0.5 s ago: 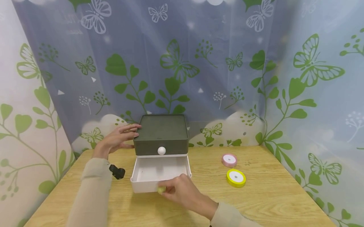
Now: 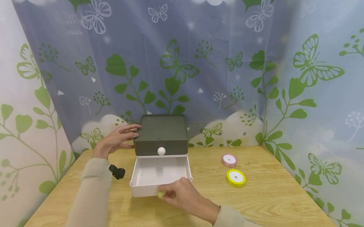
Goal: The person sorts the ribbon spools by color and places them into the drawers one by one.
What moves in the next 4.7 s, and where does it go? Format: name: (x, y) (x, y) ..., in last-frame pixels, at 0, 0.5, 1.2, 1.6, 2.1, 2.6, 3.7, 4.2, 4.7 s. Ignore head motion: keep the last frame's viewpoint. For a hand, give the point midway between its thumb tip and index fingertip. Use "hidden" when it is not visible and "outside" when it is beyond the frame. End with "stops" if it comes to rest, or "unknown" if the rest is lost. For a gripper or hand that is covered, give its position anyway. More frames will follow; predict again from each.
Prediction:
white drawer with yellow-green knob: (161, 177) (161, 179) (161, 180) (161, 181) (160, 185) stops
right hand: (162, 191) (161, 194) (162, 196) (162, 198) (160, 204) (160, 204) (210, 175) (223, 173) (229, 176)

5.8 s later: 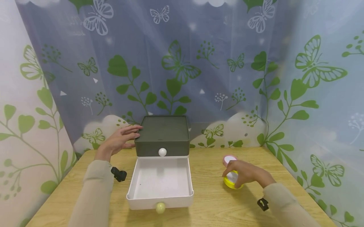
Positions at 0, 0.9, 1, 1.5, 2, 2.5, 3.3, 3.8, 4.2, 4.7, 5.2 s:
yellow ribbon spool: (233, 180) (218, 174) (216, 173) (212, 172) (200, 171) (193, 170) (180, 171) (171, 174) (167, 176) (163, 178) (158, 178)
right hand: (227, 178) (214, 174) (213, 173) (208, 173) (198, 171) (191, 171) (177, 173) (171, 175) (165, 178) (161, 179) (157, 180)

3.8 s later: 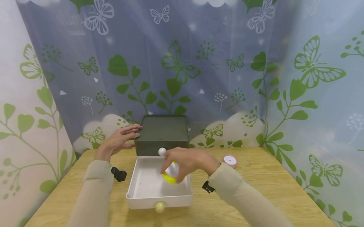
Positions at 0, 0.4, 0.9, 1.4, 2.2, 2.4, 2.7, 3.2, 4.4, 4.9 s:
yellow ribbon spool: (171, 173) (166, 175) (162, 177) (157, 176) (153, 178) (152, 178) (152, 178) (152, 178) (151, 175) (151, 175)
right hand: (170, 174) (165, 177) (161, 178) (156, 179) (153, 180) (152, 181) (152, 181) (151, 182) (151, 176) (158, 182)

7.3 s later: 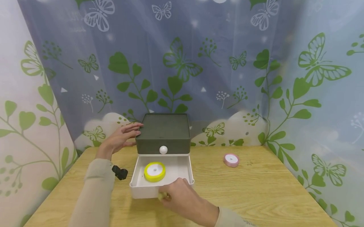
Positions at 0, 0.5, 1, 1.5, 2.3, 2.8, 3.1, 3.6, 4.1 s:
white drawer with yellow-green knob: (162, 181) (162, 178) (161, 174) (159, 171) (160, 165) (161, 162) stops
right hand: (166, 194) (164, 188) (164, 181) (163, 174) (164, 166) (164, 163) (164, 162) (164, 162) (167, 172)

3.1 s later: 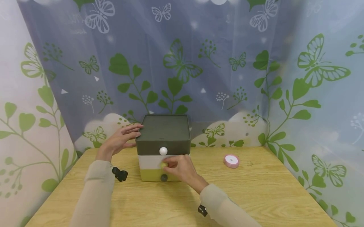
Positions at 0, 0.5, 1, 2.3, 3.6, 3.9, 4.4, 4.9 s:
yellow-green drawer with dark knob: (160, 175) (160, 175) (160, 175) (160, 175) (161, 181) (161, 182) (161, 184) (161, 185)
right hand: (164, 163) (164, 163) (166, 173) (164, 176) (163, 185) (163, 187) (163, 189) (163, 191)

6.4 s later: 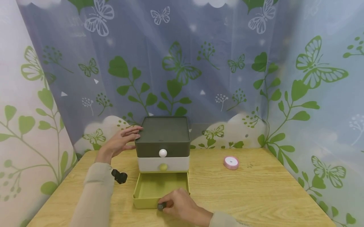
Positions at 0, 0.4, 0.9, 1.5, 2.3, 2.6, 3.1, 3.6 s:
right hand: (162, 202) (162, 205) (161, 211) (161, 212) (196, 171) (208, 161) (219, 159) (221, 160)

